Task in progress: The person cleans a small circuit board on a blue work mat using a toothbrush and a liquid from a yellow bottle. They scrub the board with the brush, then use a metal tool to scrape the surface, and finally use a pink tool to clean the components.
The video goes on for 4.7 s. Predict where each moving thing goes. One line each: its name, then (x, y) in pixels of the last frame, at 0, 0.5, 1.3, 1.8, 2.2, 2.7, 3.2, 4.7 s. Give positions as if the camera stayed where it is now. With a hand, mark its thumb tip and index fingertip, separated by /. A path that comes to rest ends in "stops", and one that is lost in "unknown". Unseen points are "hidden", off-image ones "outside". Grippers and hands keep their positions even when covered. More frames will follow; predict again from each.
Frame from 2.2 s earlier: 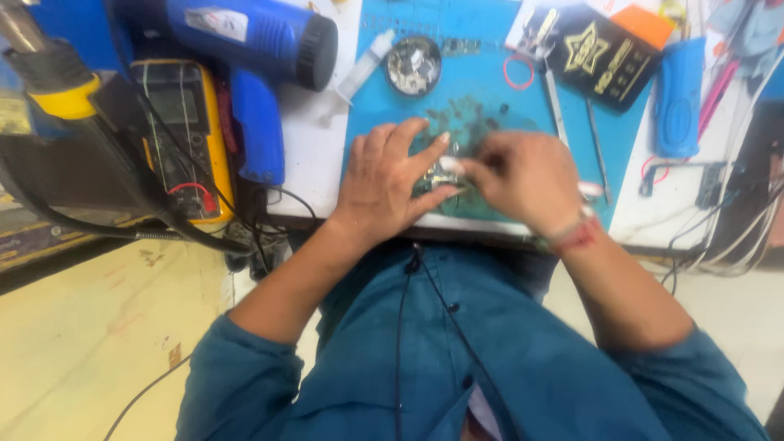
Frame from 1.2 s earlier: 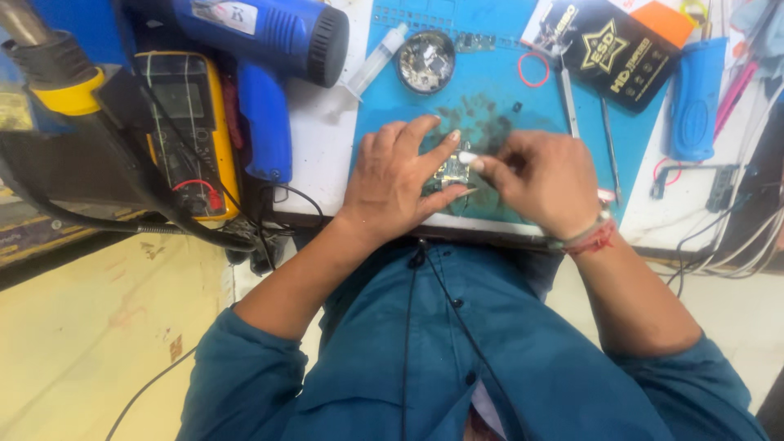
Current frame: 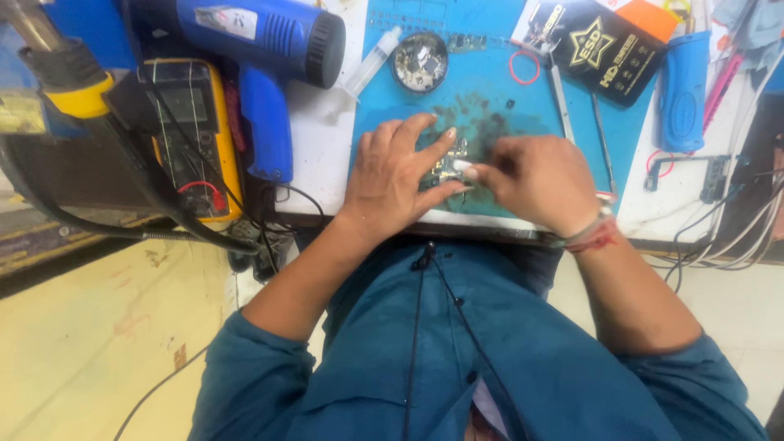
white and red toothbrush: (519, 179) (573, 186) (641, 110) stops
metal tweezers: (561, 104) (561, 104) (559, 107) (560, 113) (570, 129) (520, 190) (505, 189) (555, 156)
left hand: (457, 192)/(449, 137) (464, 190)/(453, 133) (459, 184)/(453, 119) (458, 183)/(450, 119) (456, 181)/(450, 125) (453, 189)/(457, 168) (435, 190)/(436, 183) (454, 185)/(439, 144)
right hand: (459, 171)/(493, 174) (519, 170)/(548, 173) (565, 133)/(573, 137) (565, 137)/(571, 141) (570, 138)/(577, 145) (518, 192)/(519, 190) (487, 196)/(487, 184) (513, 157)/(527, 151)

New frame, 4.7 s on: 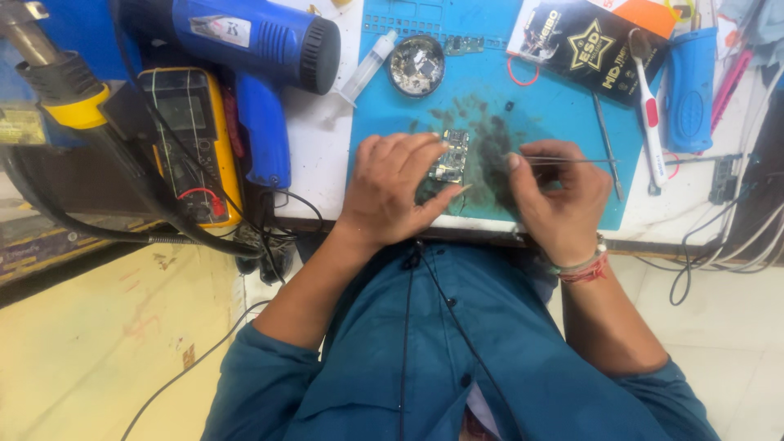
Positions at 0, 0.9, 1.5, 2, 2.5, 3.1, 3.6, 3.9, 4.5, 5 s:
metal tweezers: (557, 159) (532, 152) (535, 152) (538, 155) stops
left hand: (456, 188)/(440, 147) (453, 183)/(447, 131) stops
right hand: (517, 159)/(531, 152) (492, 151)/(500, 145) (493, 151)/(499, 146) (496, 151)/(503, 147) (496, 152)/(503, 149) (495, 152)/(502, 150) stops

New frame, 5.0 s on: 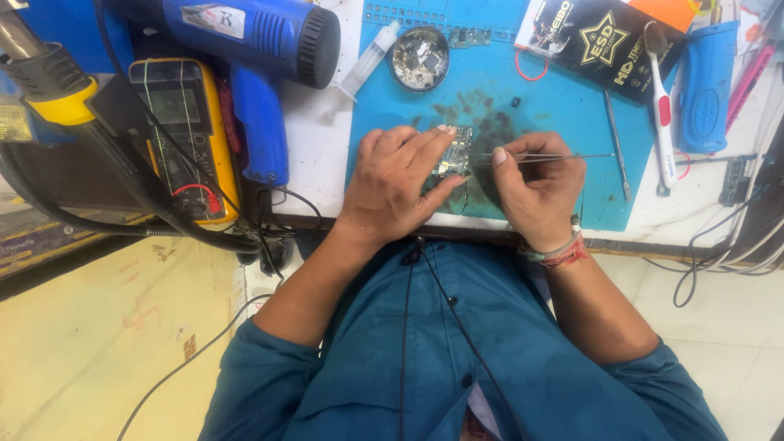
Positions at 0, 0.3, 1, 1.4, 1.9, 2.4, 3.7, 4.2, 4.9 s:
metal tweezers: (543, 157) (540, 155) (545, 159) (576, 101) stops
pink utility knife: (745, 87) (745, 87) (745, 87) (745, 87) (741, 86) (693, 144) (520, 203) stops
right hand: (500, 151)/(508, 151) (498, 149)/(507, 149) (503, 150)/(510, 144) (561, 161)/(597, 126) (736, 137)/(751, 126) (697, 181)/(713, 161) (489, 180)/(492, 171) stops

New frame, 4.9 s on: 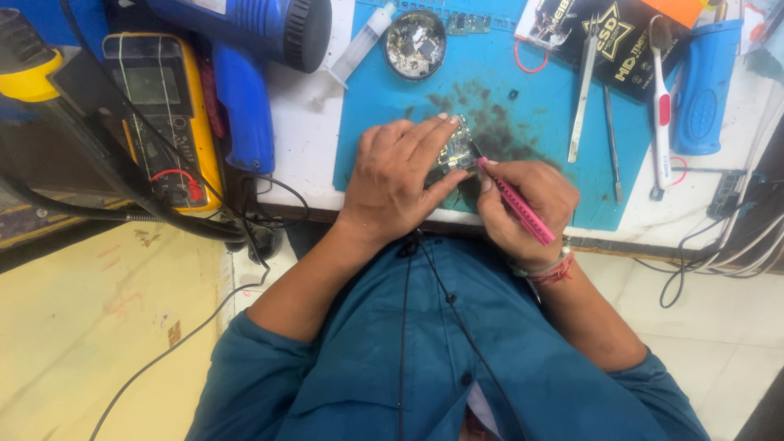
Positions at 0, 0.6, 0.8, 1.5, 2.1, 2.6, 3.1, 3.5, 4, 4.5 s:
small circuit board: (456, 146) (455, 146) (456, 153) (462, 147) (462, 141) (463, 141) (464, 139) (454, 140) (462, 130) (462, 129)
pink utility knife: (516, 200) (529, 199) (525, 192) (574, 192) (511, 186) (509, 190) (517, 193) (522, 190) (514, 190) (510, 189)
left hand: (463, 176)/(453, 117) (468, 179)/(451, 115) (465, 191)/(446, 114) (454, 180)/(449, 139) (455, 173)/(449, 138) (455, 172)/(450, 137) (457, 170)/(448, 132) (447, 182)/(446, 114) (455, 167)/(443, 102) (454, 167)/(445, 104)
right hand: (487, 176)/(490, 164) (502, 169)/(507, 158) (499, 169)/(507, 155) (539, 163)/(541, 157) (479, 158)/(489, 150) (479, 161)/(486, 152) (484, 162)/(491, 156) (486, 160)/(496, 152) (479, 163)/(487, 152) (476, 163)/(482, 153)

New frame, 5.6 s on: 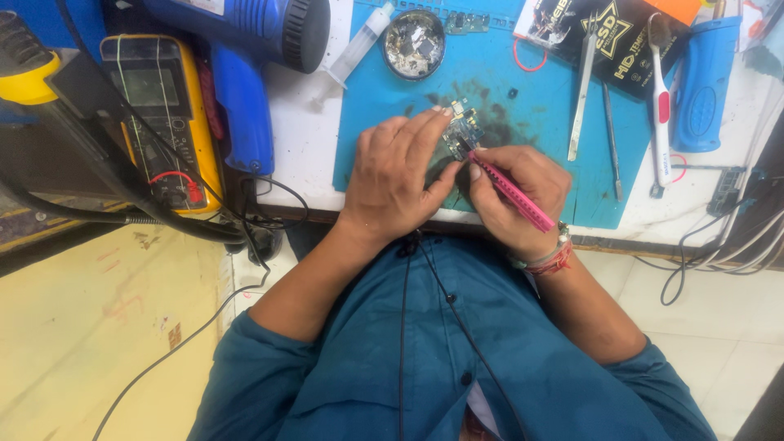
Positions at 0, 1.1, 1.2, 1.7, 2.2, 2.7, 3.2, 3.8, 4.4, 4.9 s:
left hand: (454, 167)/(444, 108) (446, 160)/(435, 114) (447, 159)/(436, 114) (445, 160)/(444, 141) (445, 160)/(443, 141) (444, 159)/(444, 142) (444, 160)/(444, 140) (444, 160)/(444, 142) (444, 160)/(443, 141) (447, 172)/(454, 148)
right hand: (477, 166)/(481, 153) (479, 162)/(486, 150) (481, 159)/(487, 147) (480, 156)/(490, 143) (477, 160)/(482, 151) (478, 163)/(482, 153) (478, 162)/(483, 152) (476, 162)/(482, 152) (477, 162)/(482, 150) (471, 191)/(467, 177)

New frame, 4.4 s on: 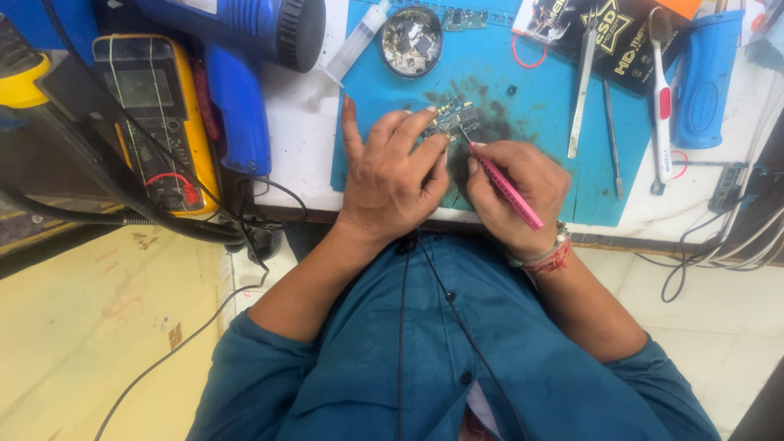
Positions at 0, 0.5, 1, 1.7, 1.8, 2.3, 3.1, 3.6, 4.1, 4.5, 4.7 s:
pink utility knife: (505, 185) (504, 202) (543, 164) (570, 77) stops
black ESD screen protector package: (611, 31) (611, 31) (611, 31) (611, 31) (611, 31) (611, 31) outside outside outside outside outside
left hand: (443, 159)/(442, 139) (447, 171)/(454, 146) (447, 164)/(446, 154) (440, 150)/(423, 108) (433, 144)/(415, 101) (453, 151)/(441, 95) (444, 144)/(441, 98) (443, 145)/(439, 100) (446, 147)/(442, 99) stops
right hand: (477, 161)/(482, 149) (471, 190)/(467, 176) (492, 182)/(492, 173) (505, 159)/(518, 141) (497, 169)/(504, 158) (536, 170)/(547, 161) (553, 81)/(594, 40) (579, 53)/(601, 41) (581, 50)/(632, 9) (675, 29)/outside (595, 83)/(642, 39)

